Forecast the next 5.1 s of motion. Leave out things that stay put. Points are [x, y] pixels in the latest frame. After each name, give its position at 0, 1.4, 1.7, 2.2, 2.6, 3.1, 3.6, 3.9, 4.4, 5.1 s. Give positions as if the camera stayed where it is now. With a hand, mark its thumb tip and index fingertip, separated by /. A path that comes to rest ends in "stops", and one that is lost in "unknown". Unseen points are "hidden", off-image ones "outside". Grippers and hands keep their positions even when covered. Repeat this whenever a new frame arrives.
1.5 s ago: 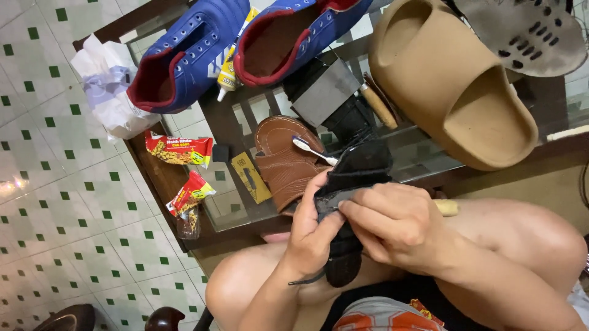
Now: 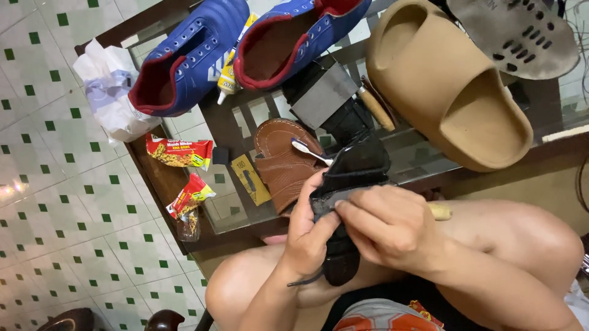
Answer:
wooden-handled awl tool: [439, 211] [432, 220] [432, 221] [431, 224] [433, 222] [434, 224] [437, 224] [436, 222] [435, 219] [432, 220]

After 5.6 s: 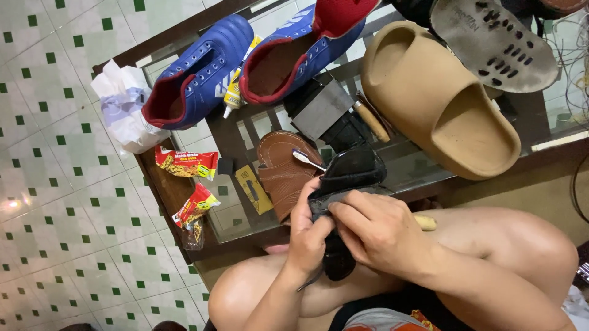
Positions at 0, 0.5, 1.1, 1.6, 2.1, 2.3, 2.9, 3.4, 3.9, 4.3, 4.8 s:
black strap sandal: [341, 194] [342, 194] [341, 193] [341, 194] [341, 194] [341, 194] [341, 194] [341, 194] [339, 193] [336, 204] [342, 208]
wooden-handled awl tool: [424, 222] [424, 223] [424, 223] [424, 224] [424, 224] [424, 224] [425, 224] [424, 225] [424, 217] [433, 215] [439, 212]
left hand: [329, 222]/[333, 179] [327, 222]/[331, 178] [327, 222]/[330, 179] [328, 222]/[332, 178] [327, 222]/[331, 179] [328, 222]/[332, 179] [328, 222]/[333, 179] [329, 221]/[330, 179] [326, 216]/[326, 177] [339, 220]/[325, 174] [345, 225]/[330, 174]
right hand: [342, 222]/[331, 206] [341, 222]/[330, 207] [340, 222]/[330, 207] [342, 223]/[331, 207] [342, 222]/[332, 208] [342, 222]/[332, 208] [340, 225]/[329, 208] [341, 224]/[331, 209] [340, 214]/[334, 201] [347, 210]/[342, 195] [351, 196]/[348, 188]

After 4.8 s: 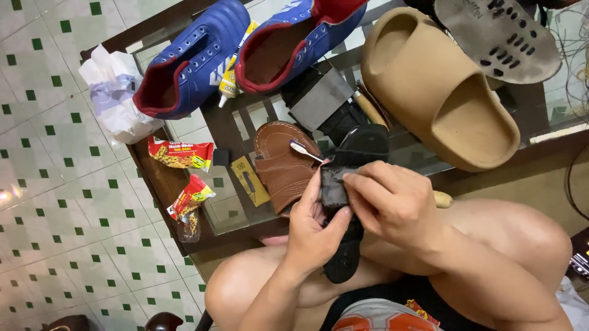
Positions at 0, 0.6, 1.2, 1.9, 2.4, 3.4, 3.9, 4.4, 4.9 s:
wooden-handled awl tool: [442, 200] [440, 200] [438, 194] [438, 196] [441, 196] [436, 191] [440, 186] [446, 179] [445, 181]

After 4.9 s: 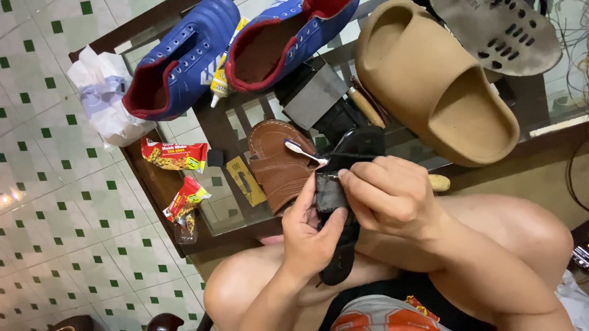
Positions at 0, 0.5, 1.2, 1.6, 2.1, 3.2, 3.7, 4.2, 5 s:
black strap sandal: [340, 200] [337, 200] [336, 199] [337, 194] [335, 191] [335, 193] [333, 191] [336, 190] [337, 184]
wooden-handled awl tool: [439, 183] [437, 186] [435, 195] [435, 199] [434, 206] [429, 193] [430, 211] stops
left hand: [343, 214]/[324, 170] [340, 214]/[324, 170] [342, 213]/[324, 171] [344, 213]/[321, 170] [343, 210]/[322, 171] [334, 207]/[297, 169] [340, 207]/[311, 166] [345, 212]/[314, 169] [346, 213]/[316, 171]
right hand: [350, 181]/[342, 175] [347, 189]/[339, 177] [343, 194]/[336, 181] [348, 189]/[344, 176] [344, 192]/[343, 179] [344, 190]/[348, 187] [347, 191]/[342, 182] [351, 190]/[347, 176] [346, 199]/[342, 183]

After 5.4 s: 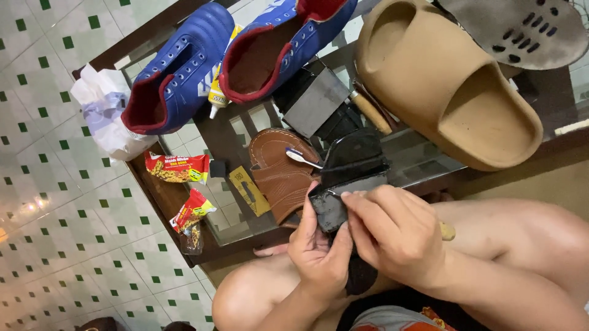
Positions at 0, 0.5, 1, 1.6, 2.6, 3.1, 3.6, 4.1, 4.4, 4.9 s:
wooden-handled awl tool: [446, 231] [451, 232] [450, 232] [443, 241] [444, 237] [459, 222] [448, 217] [445, 212] [442, 211] [441, 213]
right hand: [352, 210]/[349, 196] [354, 208]/[351, 193] [354, 207]/[350, 191] [345, 221]/[341, 204] [343, 223]/[338, 206] [361, 210]/[352, 200] [349, 210]/[340, 195] [348, 214]/[338, 200] [346, 211]/[337, 198] [347, 214]/[336, 203]

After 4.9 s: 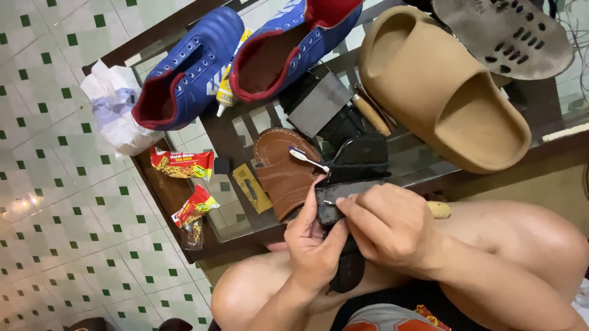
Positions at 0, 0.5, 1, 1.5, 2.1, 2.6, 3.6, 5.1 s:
right hand: [349, 210]/[340, 199] [349, 205]/[342, 193] [350, 199]/[344, 187] [351, 204]/[344, 191] [351, 202]/[346, 192] [348, 202]/[341, 190] [349, 199]/[345, 188] [345, 204]/[339, 193]

